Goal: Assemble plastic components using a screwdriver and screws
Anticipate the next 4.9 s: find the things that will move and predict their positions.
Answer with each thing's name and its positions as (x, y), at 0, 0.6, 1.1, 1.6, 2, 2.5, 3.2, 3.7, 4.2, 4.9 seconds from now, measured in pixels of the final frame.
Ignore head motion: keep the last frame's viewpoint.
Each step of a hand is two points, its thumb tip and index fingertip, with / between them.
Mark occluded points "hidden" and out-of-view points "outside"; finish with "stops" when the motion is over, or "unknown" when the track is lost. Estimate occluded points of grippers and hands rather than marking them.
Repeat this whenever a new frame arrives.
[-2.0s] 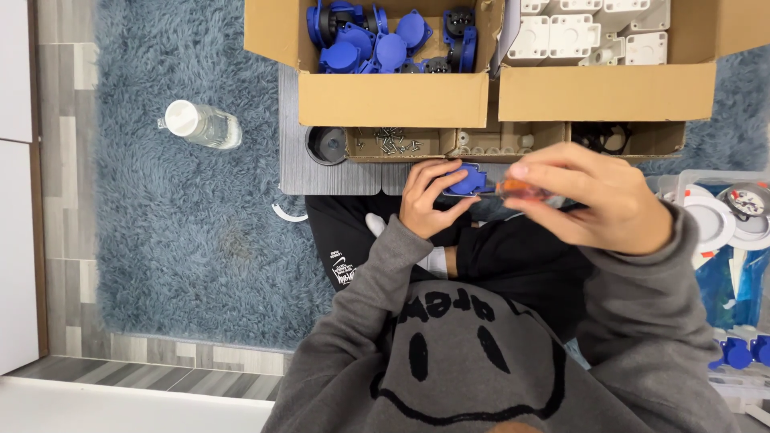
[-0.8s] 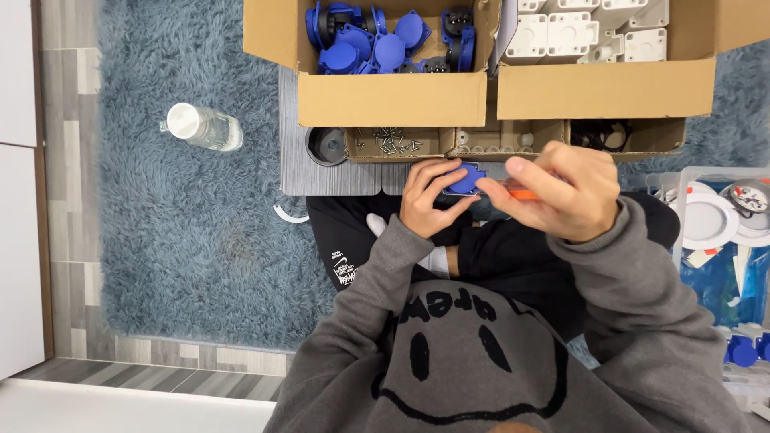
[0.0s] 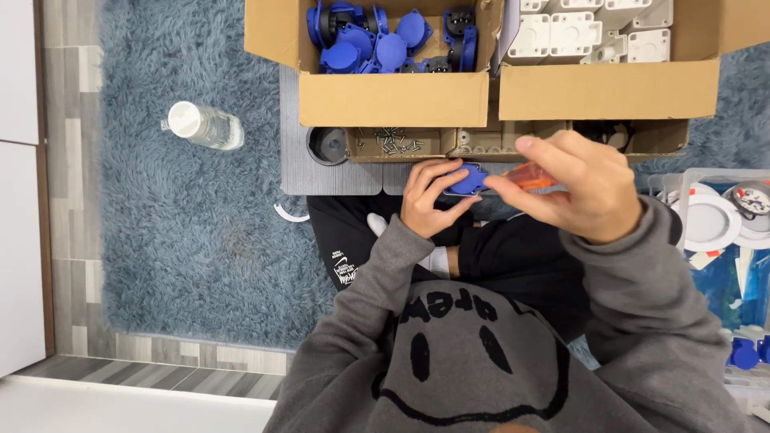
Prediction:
orange-handled screwdriver: (517, 179) (509, 184) (475, 151) (462, 147) (511, 177) (554, 225) (555, 234) (555, 234) (553, 229) (590, 220)
small metal screw: hidden hidden hidden hidden (403, 149) (429, 199) (438, 217) (441, 217) (441, 220) (456, 232)
left hand: (480, 195)/(466, 171) (476, 194)/(463, 171) (475, 193)/(462, 171) (474, 196)/(466, 172) (481, 202)/(464, 175) (432, 200)/(430, 186) (430, 218)/(434, 216) (436, 217)/(435, 214) (434, 218)/(431, 221) (454, 239)/(449, 221)
right hand: (488, 180)/(523, 137) (509, 197)/(526, 141) (483, 162)/(518, 145) (455, 151)/(486, 139) (529, 185)/(574, 188) (588, 234)/(629, 231) (589, 240)/(625, 236) (589, 242)/(626, 237) (585, 233)/(620, 227) (632, 220)/(706, 198)

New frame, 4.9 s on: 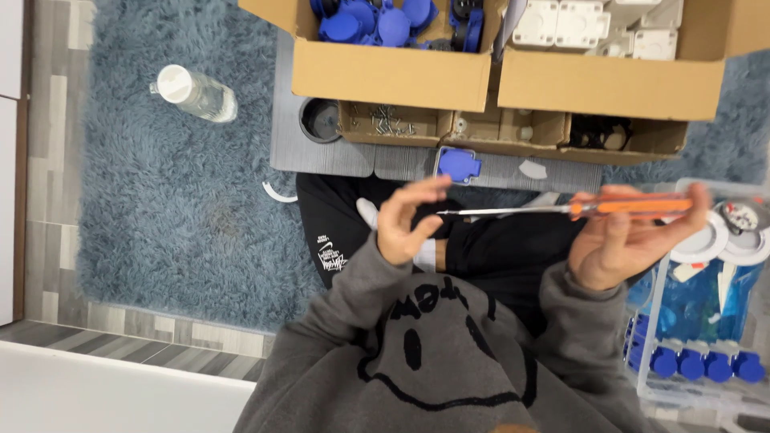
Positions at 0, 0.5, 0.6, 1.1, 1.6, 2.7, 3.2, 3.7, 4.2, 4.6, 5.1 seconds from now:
orange-handled screwdriver: (580, 208) (584, 182) (580, 179) (475, 210) (437, 211) (431, 146) (437, 155) (443, 161) stops
small metal screw: (443, 213) (473, 182) (473, 179) hidden hidden hidden hidden hidden hidden hidden hidden
left hand: (440, 216)/(436, 197) (473, 191)/(450, 156) (473, 189)/(450, 156) (481, 244)/(468, 194) (442, 228)/(438, 198) (435, 153)/(424, 124) (412, 148)/(447, 122) (427, 160)/(454, 126) (430, 159)/(459, 123) (428, 156)/(459, 117) (430, 155)/(463, 122)
right hand: (622, 209)/(699, 191) (621, 192)/(692, 177) (621, 188)/(685, 169) (457, 229)/(472, 197) (451, 227)/(468, 178) (452, 184)/(468, 162) (455, 179)/(469, 161) stops

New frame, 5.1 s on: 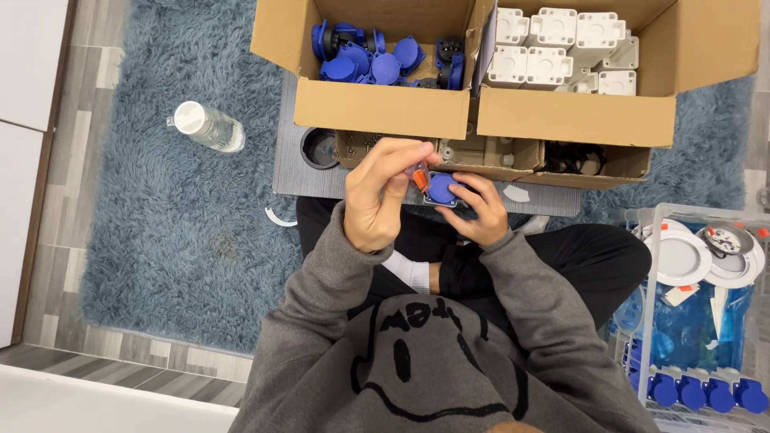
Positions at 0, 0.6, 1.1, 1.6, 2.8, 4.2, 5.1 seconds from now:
orange-handled screwdriver: (420, 178) (419, 179) (421, 176) (421, 182) (425, 180) (427, 186) (431, 190)
left hand: (403, 174)/(431, 147) (431, 187)/(429, 150) (428, 182)/(434, 148) (410, 179)/(434, 151) (415, 178)/(435, 150) (425, 190)/(440, 159) (449, 209)/(443, 161)

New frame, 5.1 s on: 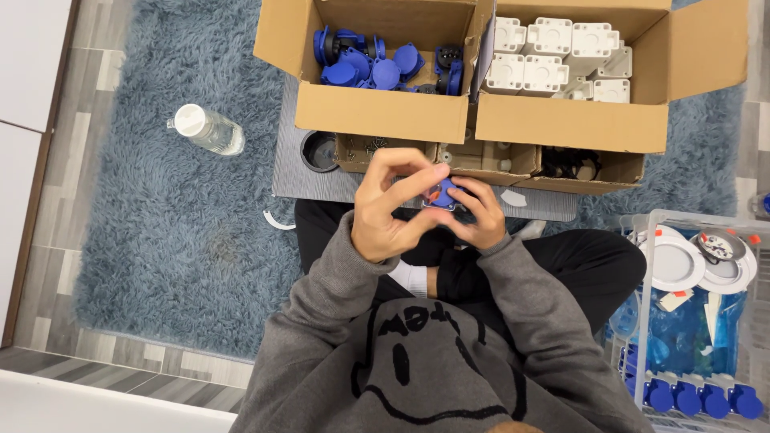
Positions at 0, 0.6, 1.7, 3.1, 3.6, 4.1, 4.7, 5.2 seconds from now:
left hand: (449, 211)/(444, 163) (423, 187)/(438, 161) (444, 206)/(439, 159) (437, 195)/(446, 164) (426, 189)/(447, 166) (433, 201)/(447, 168) (432, 191)/(443, 162) (421, 187)/(442, 162)

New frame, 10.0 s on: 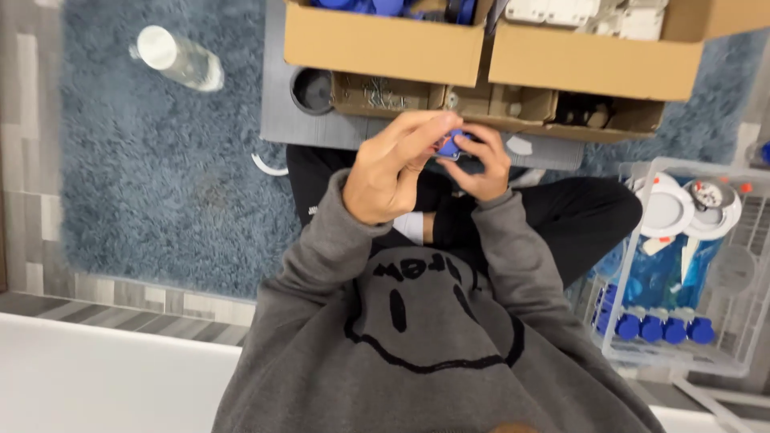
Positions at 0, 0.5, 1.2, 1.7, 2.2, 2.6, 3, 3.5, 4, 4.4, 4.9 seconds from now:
orange-handled screwdriver: (440, 143) (438, 136) (320, 87) (345, 76) (322, 96) (319, 135) (357, 165) (364, 167) (368, 168) (364, 167) (343, 163)
small metal screw: hidden hidden hidden hidden (386, 67) (406, 102) (450, 164) (449, 171) (444, 176) (440, 177) (419, 156)
left hand: (436, 147)/(457, 120) (428, 134)/(444, 118) (323, 100)/(257, 87) (345, 88)/(300, 71) (322, 109)/(257, 104) (320, 148)/(220, 148) (350, 176)/(260, 150) (362, 178)/(273, 147) (368, 182)/(281, 147) (366, 179)/(278, 144) (346, 179)/(246, 154)
right hand: (440, 157)/(455, 136) (441, 164)/(455, 142) (436, 155)/(456, 138) (434, 160)/(456, 143) (435, 157)/(455, 141) (442, 161)/(458, 141) (452, 177)/(457, 154) (452, 177)/(458, 173) (440, 184)/(451, 180) (435, 186)/(448, 184) (427, 175)/(442, 161)

